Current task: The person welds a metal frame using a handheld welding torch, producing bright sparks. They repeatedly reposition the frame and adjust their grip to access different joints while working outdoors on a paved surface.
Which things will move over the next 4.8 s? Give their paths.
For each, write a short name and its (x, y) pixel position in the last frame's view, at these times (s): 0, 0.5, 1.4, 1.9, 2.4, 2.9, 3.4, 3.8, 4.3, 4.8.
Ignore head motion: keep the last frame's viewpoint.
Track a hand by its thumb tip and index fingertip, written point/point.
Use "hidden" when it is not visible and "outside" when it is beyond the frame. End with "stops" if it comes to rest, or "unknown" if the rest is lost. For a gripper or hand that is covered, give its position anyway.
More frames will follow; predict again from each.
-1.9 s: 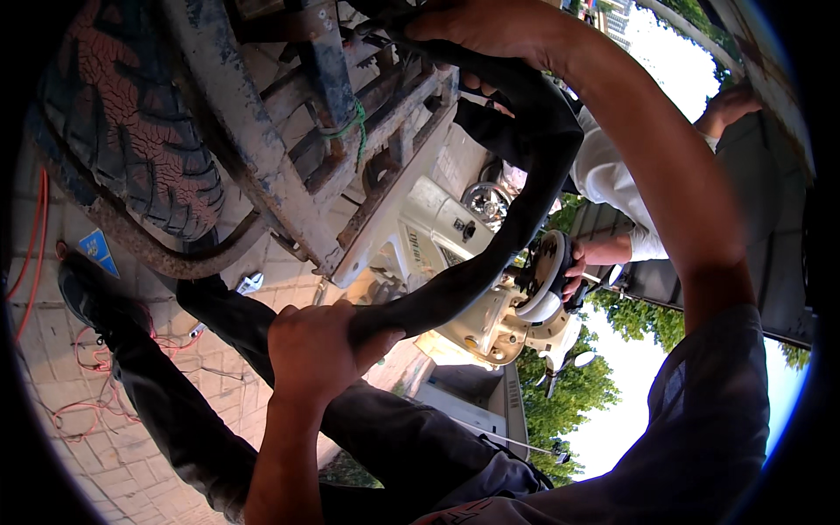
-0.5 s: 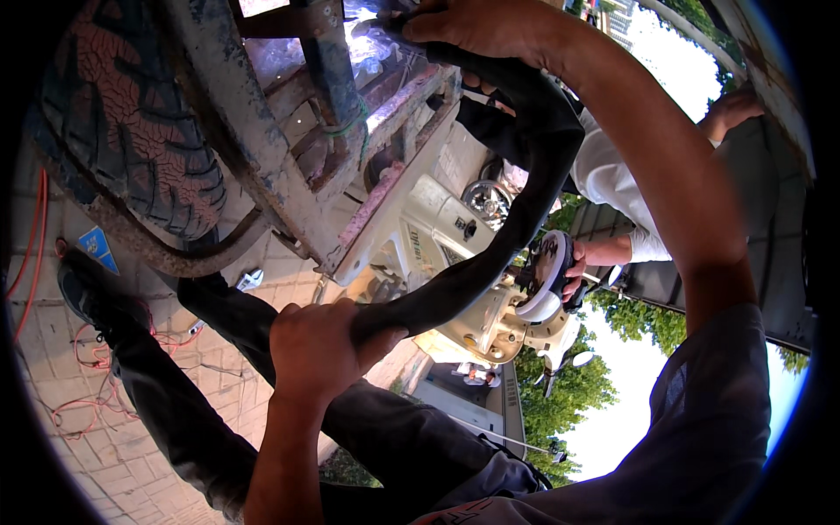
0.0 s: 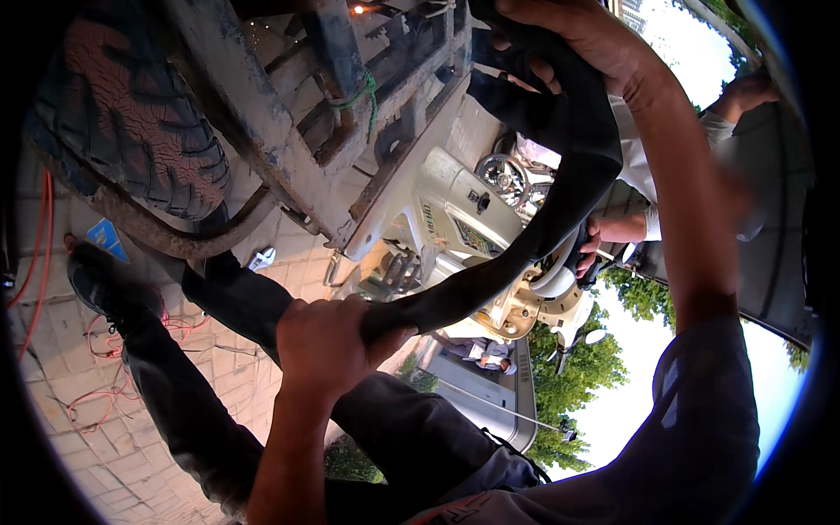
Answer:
welding torch with black rubber-sleeved cable: (588, 144) (560, 152) (532, 124) (519, 137) (516, 108) (522, 2) outside outside stops
left hand: (406, 336)/(358, 325) (408, 359)/(356, 342) (545, 376)/(516, 376) (588, 363)/(572, 355) (584, 357)/(570, 350) (592, 313)/(571, 313) (566, 305)/(536, 311) (563, 313)/(531, 322) (560, 317)/(524, 330) (554, 320)/(516, 334)
right hand: (508, 4)/(500, 28) (538, 33)/(502, 46) (505, 30)/(470, 36) (474, 60)/(458, 44) (462, 15)/outside outside outside outside outside outside

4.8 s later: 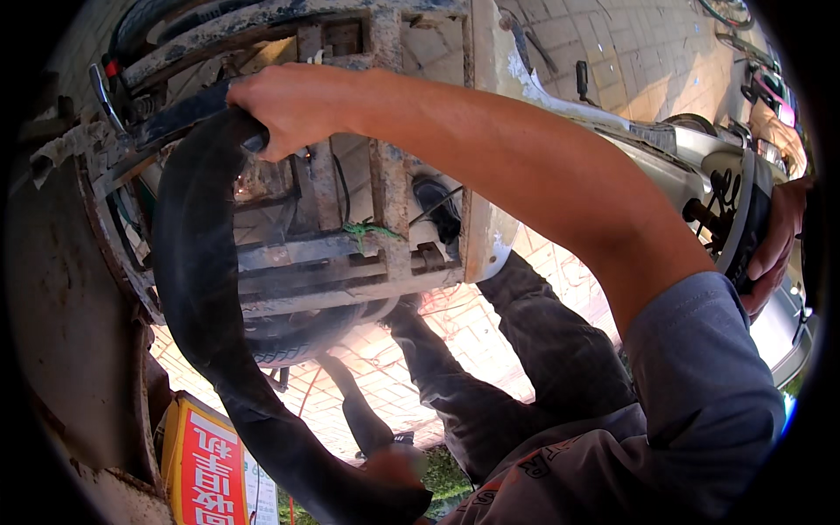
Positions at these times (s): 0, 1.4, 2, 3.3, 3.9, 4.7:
welding torch with black rubber-sleeved cable: (194, 236) (194, 250) (199, 245) (188, 251) (204, 260) (195, 261)
left hand: (440, 434)/(409, 424) (435, 437)/(407, 425) (434, 439)/(407, 427) (366, 455)/(355, 440) (368, 468)/(359, 451) (375, 462)/(366, 445)

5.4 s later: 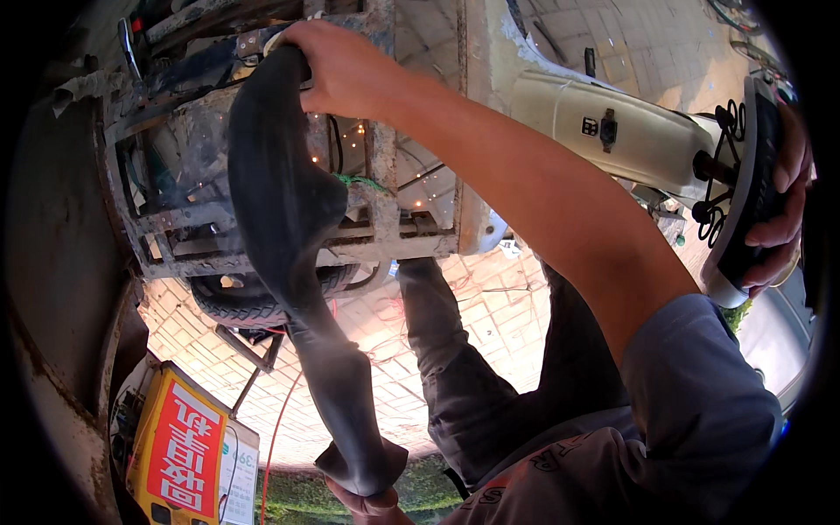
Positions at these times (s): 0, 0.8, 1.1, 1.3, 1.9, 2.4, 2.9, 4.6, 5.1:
welding torch with black rubber-sleeved cable: (282, 190) (426, 235) (401, 232) (392, 234) (393, 233) (396, 233) (391, 233) (411, 240) (411, 241)
left hand: (378, 472)/(370, 442) (439, 442)/(412, 431) (421, 435)/(402, 430) (420, 433)/(401, 429) (426, 435)/(406, 429) (427, 435)/(410, 428) (426, 434)/(408, 428) (442, 435)/(427, 425) (443, 435)/(429, 425)
right hand: (290, 96)/(283, 46) (373, 123)/(362, 145) (364, 122)/(355, 145) (358, 118)/(349, 142) (348, 127)/(346, 142) (350, 125)/(348, 139) (346, 122)/(345, 137) (357, 129)/(358, 151) (357, 130)/(357, 147)

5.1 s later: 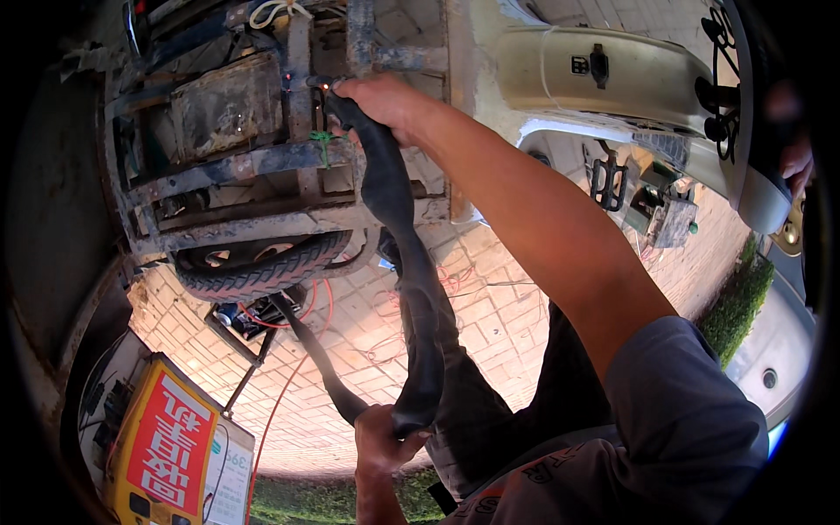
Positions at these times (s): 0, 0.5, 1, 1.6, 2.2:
welding torch with black rubber-sleeved cable: (387, 193) (387, 190) (397, 187) (393, 193) (421, 244)
left hand: (432, 433)/(416, 420) (436, 430)/(415, 419) (434, 428)/(406, 424) (441, 425)/(421, 417) (415, 395)/(402, 385)
right hand: (333, 85)/(335, 106) (330, 85)/(336, 108) (339, 79)/(339, 105) (331, 85)/(340, 106) (396, 146)/(378, 165)

